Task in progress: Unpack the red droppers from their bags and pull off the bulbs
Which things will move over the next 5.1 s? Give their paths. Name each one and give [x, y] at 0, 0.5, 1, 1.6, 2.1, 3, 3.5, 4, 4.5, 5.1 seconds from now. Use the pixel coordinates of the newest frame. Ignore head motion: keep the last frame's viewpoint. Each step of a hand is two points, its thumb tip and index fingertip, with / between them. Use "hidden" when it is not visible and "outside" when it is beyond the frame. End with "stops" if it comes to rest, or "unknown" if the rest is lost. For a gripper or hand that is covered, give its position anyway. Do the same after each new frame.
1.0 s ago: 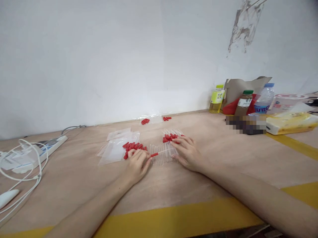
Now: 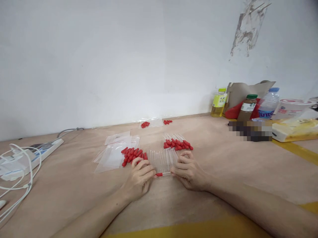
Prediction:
red dropper bulb: [159, 175] [155, 174] [125, 148] [126, 147] [126, 149] hidden hidden hidden hidden hidden
clear glass dropper tube: [168, 173] [171, 173] [170, 154] [155, 158] [153, 160] hidden hidden hidden hidden hidden
red dropper bulb: hidden hidden hidden hidden hidden [167, 142] [159, 145] [156, 168] [160, 175] [160, 177]
clear glass dropper tube: hidden hidden hidden hidden hidden hidden [166, 136] [168, 168] [169, 175] [169, 177]
left hand: [155, 174]/[158, 176] [150, 174]/[154, 175] [125, 150]/[127, 146] [127, 147]/[125, 147] [127, 145]/[128, 147] [175, 142]/[165, 143] [160, 143]/[157, 147] [156, 170]/[156, 167] [157, 176]/[158, 178] [156, 178]/[158, 179]
right hand: [174, 172]/[174, 174] [179, 172]/[180, 175] [177, 158]/[172, 158] [155, 161]/[157, 164] [150, 165]/[157, 158] [189, 147]/[190, 150] [187, 149]/[185, 143] [169, 170]/[167, 168] [172, 175]/[171, 176] [175, 178]/[177, 180]

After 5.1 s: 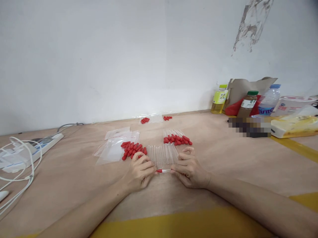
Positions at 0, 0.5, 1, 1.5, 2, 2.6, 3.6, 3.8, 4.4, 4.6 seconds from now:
red dropper bulb: [159, 171] [134, 143] [128, 139] [125, 144] hidden hidden hidden hidden hidden hidden
clear glass dropper tube: [168, 171] [170, 150] [156, 151] [153, 154] hidden hidden hidden hidden hidden hidden
red dropper bulb: hidden hidden hidden hidden hidden [159, 140] [158, 168] [159, 170] [129, 143] [118, 140]
clear glass dropper tube: hidden hidden hidden hidden hidden [162, 132] [167, 168] [168, 171] [173, 147] [173, 147]
left hand: [155, 171]/[157, 172] [133, 147]/[137, 139] [128, 142]/[125, 140] [124, 140]/[125, 141] [159, 144]/[156, 144] [161, 140]/[156, 144] [159, 169]/[158, 168] [159, 171]/[155, 171] [132, 150]/[134, 147] [118, 142]/[118, 138]
right hand: [173, 171]/[175, 173] [178, 152]/[173, 150] [156, 153]/[158, 157] [150, 162]/[157, 153] [185, 145]/[186, 150] [186, 146]/[184, 147] [169, 168]/[167, 168] [171, 170]/[170, 171] [182, 149]/[179, 151] [180, 150]/[175, 148]

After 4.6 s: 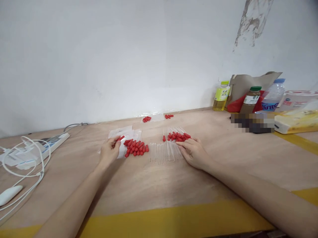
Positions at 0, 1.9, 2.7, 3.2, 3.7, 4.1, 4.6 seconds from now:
red dropper bulb: [164, 138] [161, 137] [158, 164] [162, 172] [117, 139] [118, 147] [122, 146]
clear glass dropper tube: [163, 131] [163, 129] [168, 163] [171, 170] [174, 145] [162, 147] [158, 152]
left hand: [121, 140]/[121, 136] [162, 132]/[159, 134] [162, 167]/[162, 161] [162, 171]/[161, 173] [119, 141]/[121, 137] [125, 145]/[121, 145] [125, 144]/[122, 145]
right hand: [181, 147]/[176, 145] [191, 142]/[191, 146] [170, 164]/[167, 162] [176, 169]/[178, 171] [182, 150]/[176, 148] [164, 146]/[164, 148] [153, 158]/[161, 152]

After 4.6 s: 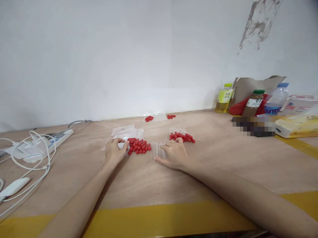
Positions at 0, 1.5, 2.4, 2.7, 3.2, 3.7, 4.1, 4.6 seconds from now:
red dropper bulb: hidden hidden [184, 129] [177, 154] [172, 163] [180, 157] [195, 139] [185, 143]
clear glass dropper tube: hidden hidden [173, 127] [166, 155] [164, 162] [163, 158] [149, 139] [152, 149]
left hand: [128, 142]/[125, 143] [154, 153]/[154, 148] [153, 152]/[154, 142] [159, 157]/[164, 150] [163, 162]/[164, 162] [152, 157]/[155, 157] [146, 144]/[151, 139] [154, 152]/[154, 148]
right hand: [156, 156]/[163, 151] [179, 131]/[181, 131] [179, 130]/[181, 133] [178, 155]/[180, 155] [173, 163]/[173, 163] [186, 154]/[185, 156] [194, 143]/[190, 141] [185, 146]/[184, 147]

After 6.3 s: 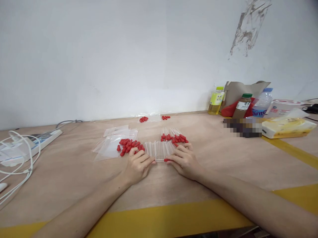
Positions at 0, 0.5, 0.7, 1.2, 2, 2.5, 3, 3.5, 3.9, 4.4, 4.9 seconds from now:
red dropper bulb: [167, 160] [190, 134] [190, 139] [182, 144] [181, 145] [181, 145] [181, 145] [181, 145] [181, 145] hidden hidden
clear glass dropper tube: [158, 160] [137, 141] [137, 141] [144, 149] [146, 151] hidden hidden hidden hidden hidden hidden
red dropper bulb: hidden hidden hidden hidden [182, 137] [178, 131] [165, 156] [166, 164] [188, 139] [183, 143] [181, 144]
clear glass dropper tube: hidden hidden hidden hidden [174, 132] [169, 125] [156, 158] [157, 164] [145, 142] [148, 148] [152, 151]
left hand: [153, 161]/[154, 160] [131, 148]/[135, 144] [135, 146]/[139, 142] [143, 151]/[145, 150] [147, 161]/[148, 150] [144, 156]/[146, 147] [152, 159]/[154, 158] [147, 163]/[151, 164] [138, 150]/[144, 142] [145, 147]/[149, 146] [154, 152]/[156, 150]
right hand: [169, 161]/[168, 160] [190, 138]/[188, 137] [189, 140]/[186, 137] [184, 146]/[185, 147] [182, 137]/[182, 137] [181, 134]/[179, 134] [168, 159]/[166, 155] [172, 163]/[171, 165] [188, 141]/[183, 138] [183, 144]/[184, 146] [183, 142]/[183, 146]

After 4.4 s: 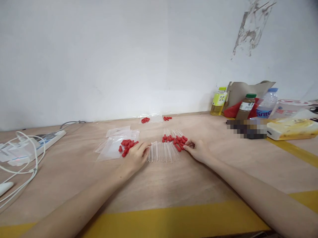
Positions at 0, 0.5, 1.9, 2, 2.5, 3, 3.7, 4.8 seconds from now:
red dropper bulb: hidden hidden [175, 150] [171, 155] [168, 162] [188, 136] [188, 139] [187, 140]
clear glass dropper tube: hidden hidden [161, 151] [159, 158] [160, 162] [145, 145] [154, 148] [152, 151]
left hand: [147, 149]/[151, 147] [156, 153]/[157, 152] [151, 157]/[153, 148] [154, 159]/[156, 152] [156, 162]/[158, 162] [139, 151]/[143, 147] [152, 147]/[155, 149] [157, 163]/[153, 150]
right hand: [185, 146]/[186, 147] [185, 143]/[185, 147] [176, 150]/[174, 146] [173, 156]/[169, 151] [171, 162]/[171, 162] [189, 140]/[185, 137] [190, 140]/[188, 140] [187, 140]/[191, 144]

